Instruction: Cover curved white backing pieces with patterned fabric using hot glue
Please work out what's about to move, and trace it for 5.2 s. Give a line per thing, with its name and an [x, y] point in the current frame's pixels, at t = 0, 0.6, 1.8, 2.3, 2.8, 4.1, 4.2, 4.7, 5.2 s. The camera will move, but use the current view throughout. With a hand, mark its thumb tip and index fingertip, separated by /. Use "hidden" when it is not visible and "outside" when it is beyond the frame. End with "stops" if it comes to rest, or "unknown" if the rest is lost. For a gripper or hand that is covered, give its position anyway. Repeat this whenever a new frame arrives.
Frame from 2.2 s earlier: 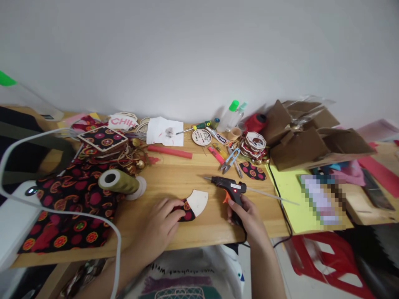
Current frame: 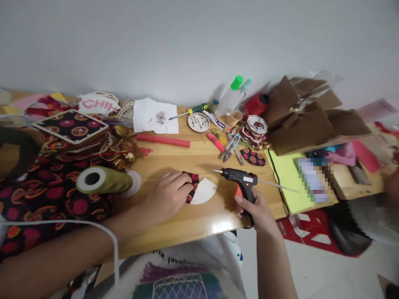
black hot glue gun: [241, 179] [243, 178] [232, 178] stops
blue thread snips: [231, 148] [231, 148] [233, 145] [229, 147] [253, 149] [253, 157] [255, 157] [209, 144] [197, 138]
right hand: [233, 195]/[242, 200] [236, 192]/[241, 202] [249, 152]/[241, 141] [236, 142]/[233, 140] [262, 154]/[260, 147] [259, 167]/[260, 166] [261, 166]/[262, 165] [221, 153]/[220, 145] [202, 148]/[207, 143]

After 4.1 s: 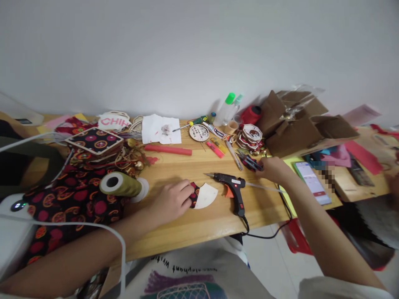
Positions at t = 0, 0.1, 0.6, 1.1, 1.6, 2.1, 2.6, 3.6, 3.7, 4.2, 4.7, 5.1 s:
black hot glue gun: [232, 183] [232, 183] [232, 183] [232, 183] [232, 183] [232, 182] [239, 180] [241, 189] [240, 191] [232, 194] [234, 194] [238, 195]
blue thread snips: [251, 163] [253, 162] [209, 152] [197, 147] stops
curved patterned fabric piece: [195, 194] [194, 194] [194, 195] [194, 195] [194, 193] [195, 196] [193, 188] [188, 184] [187, 184] [190, 189] stops
left hand: [186, 194]/[191, 196] [187, 194]/[191, 195] [188, 194]/[192, 196] [188, 195]/[191, 197] [187, 194]/[192, 196] [187, 200]/[192, 200] [186, 191]/[188, 192] [186, 186]/[187, 169] [186, 187]/[189, 170] [186, 186]/[192, 181] [189, 187]/[183, 179] [189, 187]/[183, 192]
right hand: [258, 171]/[259, 171] [259, 170]/[260, 169] [220, 159]/[219, 152] [202, 155]/[207, 151] [240, 179]/[250, 190] [224, 191]/[240, 197] [228, 190]/[238, 193] [227, 198]/[244, 204] [226, 200]/[243, 206] [224, 205]/[234, 208] [226, 206]/[238, 211] [229, 207]/[243, 213]

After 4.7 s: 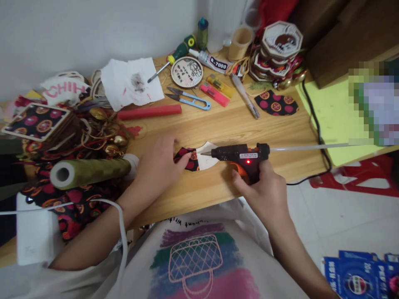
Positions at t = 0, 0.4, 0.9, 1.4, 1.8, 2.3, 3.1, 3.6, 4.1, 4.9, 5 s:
black hot glue gun: [245, 155] [250, 156] [248, 156] [250, 155] [250, 154] [245, 154] [246, 158] [248, 161] [245, 167] [241, 167] [241, 168]
curved white backing piece: [206, 158] [206, 157] [205, 157] [205, 145] [203, 144] [204, 144] [205, 149] [204, 164] stops
left hand: [186, 154]/[178, 146] [186, 155]/[180, 162] [184, 152]/[187, 149] [192, 151]/[189, 155] [186, 151]/[189, 150] [178, 149]/[190, 142] [181, 153]/[192, 159] [188, 159]/[199, 159] [192, 159]/[199, 155] stops
right hand: [234, 170]/[252, 173] [238, 171]/[258, 175] [237, 171]/[257, 174] [235, 170]/[256, 174] [236, 169]/[255, 173] [232, 170]/[254, 173] [235, 172]/[252, 168] [236, 175]/[251, 164] [236, 179]/[246, 167] [236, 177]/[240, 160] [236, 178]/[240, 161]

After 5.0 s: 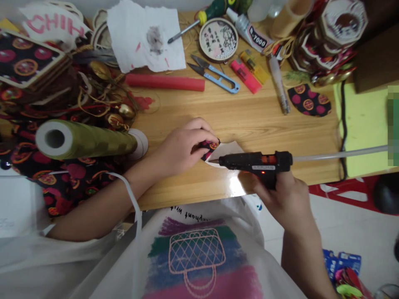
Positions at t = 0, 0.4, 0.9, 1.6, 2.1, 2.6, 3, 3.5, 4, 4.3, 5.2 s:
black hot glue gun: [261, 164] [260, 162] [258, 162] [258, 161] [264, 163] [268, 158] [268, 158] [262, 162] [266, 159] [276, 152] [271, 155]
right hand: [254, 174]/[259, 158] [250, 173]/[259, 159] [248, 173]/[259, 161] [249, 173]/[259, 160] [252, 173]/[263, 158] [253, 170]/[269, 154] [256, 171]/[269, 149] [253, 171]/[264, 153] [254, 169]/[266, 156] [259, 165]/[272, 154] [262, 168]/[273, 149]

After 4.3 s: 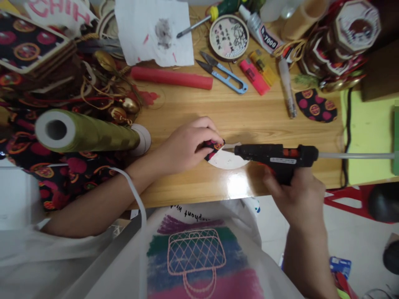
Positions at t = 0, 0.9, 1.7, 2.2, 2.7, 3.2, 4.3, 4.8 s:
black hot glue gun: [280, 156] [275, 159] [282, 156] [271, 161] [279, 156] [281, 156] [278, 155] [274, 160]
right hand: [262, 168]/[276, 157] [265, 171]/[277, 153] [256, 166]/[277, 160] [254, 168]/[274, 161] [263, 166]/[283, 152] [268, 167]/[283, 154] [264, 167]/[280, 154] [263, 169]/[276, 156]

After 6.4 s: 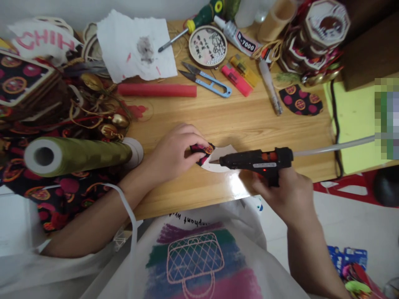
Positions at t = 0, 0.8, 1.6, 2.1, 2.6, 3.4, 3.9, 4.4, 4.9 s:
black hot glue gun: [262, 162] [271, 165] [325, 163] [307, 153] [291, 145] stops
curved patterned fabric piece: [204, 152] [204, 152] [221, 157] [223, 157] [223, 157] [222, 155] [216, 155] stops
left hand: [205, 152]/[208, 149] [205, 152]/[209, 149] [209, 181]/[210, 148] [214, 188]/[213, 150] [216, 186]/[214, 150] [213, 180]/[214, 149] [194, 171]/[205, 154] stops
right hand: [253, 170]/[263, 162] [255, 176]/[267, 172] [292, 177]/[308, 181] unknown

